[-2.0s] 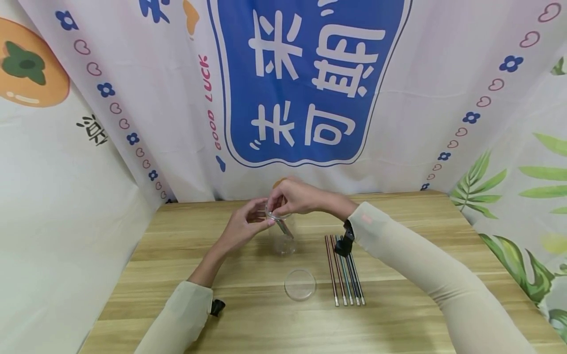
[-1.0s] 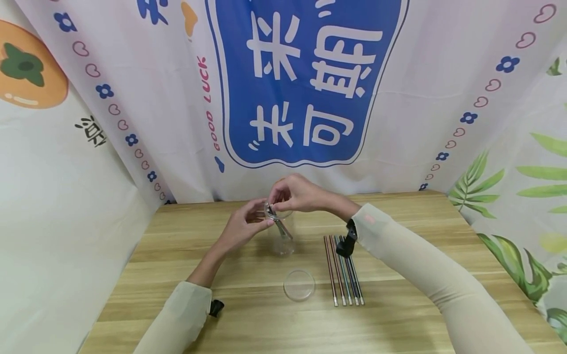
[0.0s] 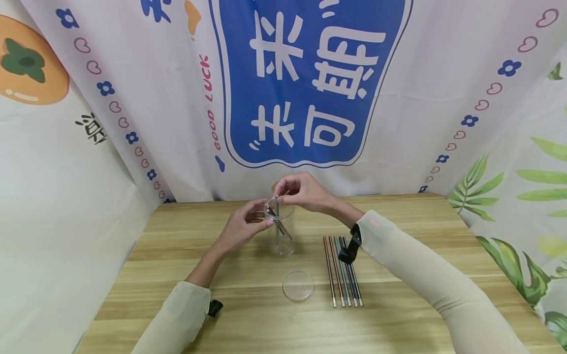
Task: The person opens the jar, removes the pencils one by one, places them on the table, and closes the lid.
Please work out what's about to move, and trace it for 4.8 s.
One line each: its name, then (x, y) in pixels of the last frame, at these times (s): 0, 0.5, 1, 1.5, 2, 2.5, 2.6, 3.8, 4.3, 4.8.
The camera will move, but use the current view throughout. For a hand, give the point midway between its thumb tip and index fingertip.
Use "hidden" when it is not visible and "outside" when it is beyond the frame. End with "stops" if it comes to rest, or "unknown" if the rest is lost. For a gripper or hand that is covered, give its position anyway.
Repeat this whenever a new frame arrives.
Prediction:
light blue pencil: (278, 216) (282, 208) (286, 202) (290, 191) (296, 180) (305, 171) (307, 171) (337, 212) (346, 229) (357, 246)
right hand: (269, 199) (276, 185) (281, 176) (291, 164) (302, 152) (319, 144) (321, 144) (332, 175) (336, 193) (344, 213)

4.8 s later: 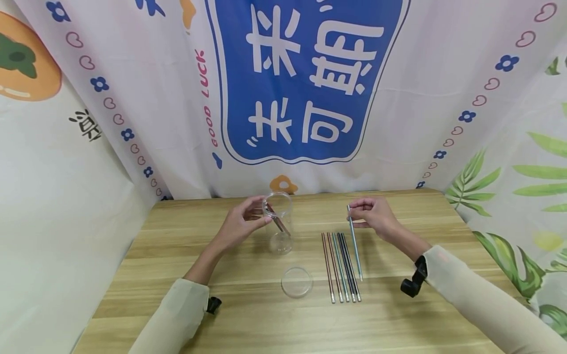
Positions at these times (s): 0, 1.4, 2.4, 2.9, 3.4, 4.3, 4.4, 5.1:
light blue pencil: (355, 243) (359, 263) stops
right hand: (341, 210) (342, 231) (339, 236) (339, 237) (339, 235) (323, 215) (320, 213) (302, 202)

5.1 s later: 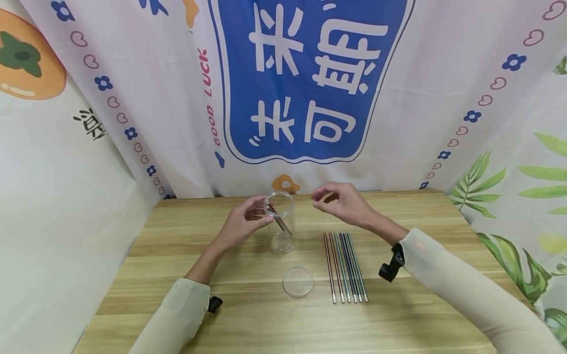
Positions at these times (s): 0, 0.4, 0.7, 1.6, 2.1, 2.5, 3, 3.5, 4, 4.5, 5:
dark purple pencil: hidden hidden hidden hidden hidden (279, 221) (277, 220) (272, 215) (273, 211) (277, 205) (282, 199)
right hand: (304, 202) (292, 197) (281, 197) (266, 204) (263, 210) (262, 210) (262, 208) (263, 201) (266, 195) (271, 186) (278, 179)

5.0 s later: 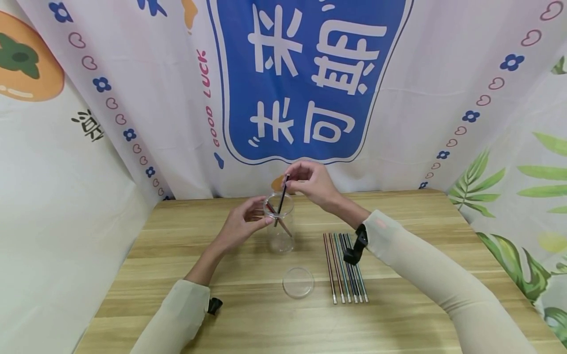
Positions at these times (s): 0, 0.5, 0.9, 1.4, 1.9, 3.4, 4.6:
dark purple pencil: (282, 200) (289, 193) (294, 187) (299, 178) (308, 173) (343, 211) (361, 245)
right hand: (277, 180) (288, 168) (297, 159) (311, 148) (322, 143) (337, 174) (347, 211)

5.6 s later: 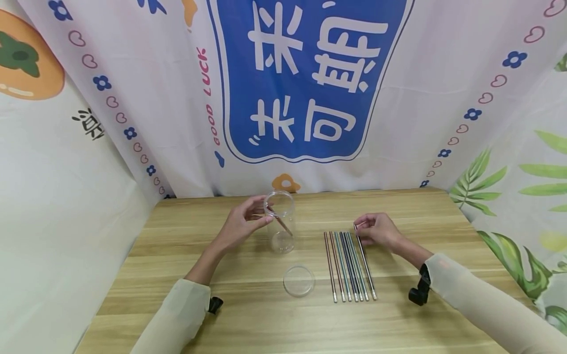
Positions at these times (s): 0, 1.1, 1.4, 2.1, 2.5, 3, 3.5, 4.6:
right hand: (347, 228) (346, 233) (346, 234) (345, 235) (344, 235) (339, 224) (329, 215) (300, 200)

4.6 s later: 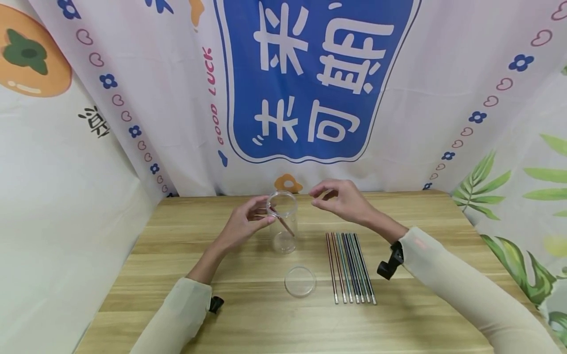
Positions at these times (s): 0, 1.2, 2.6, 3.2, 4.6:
right hand: (303, 200) (272, 200) (266, 209) (264, 210) (267, 196)

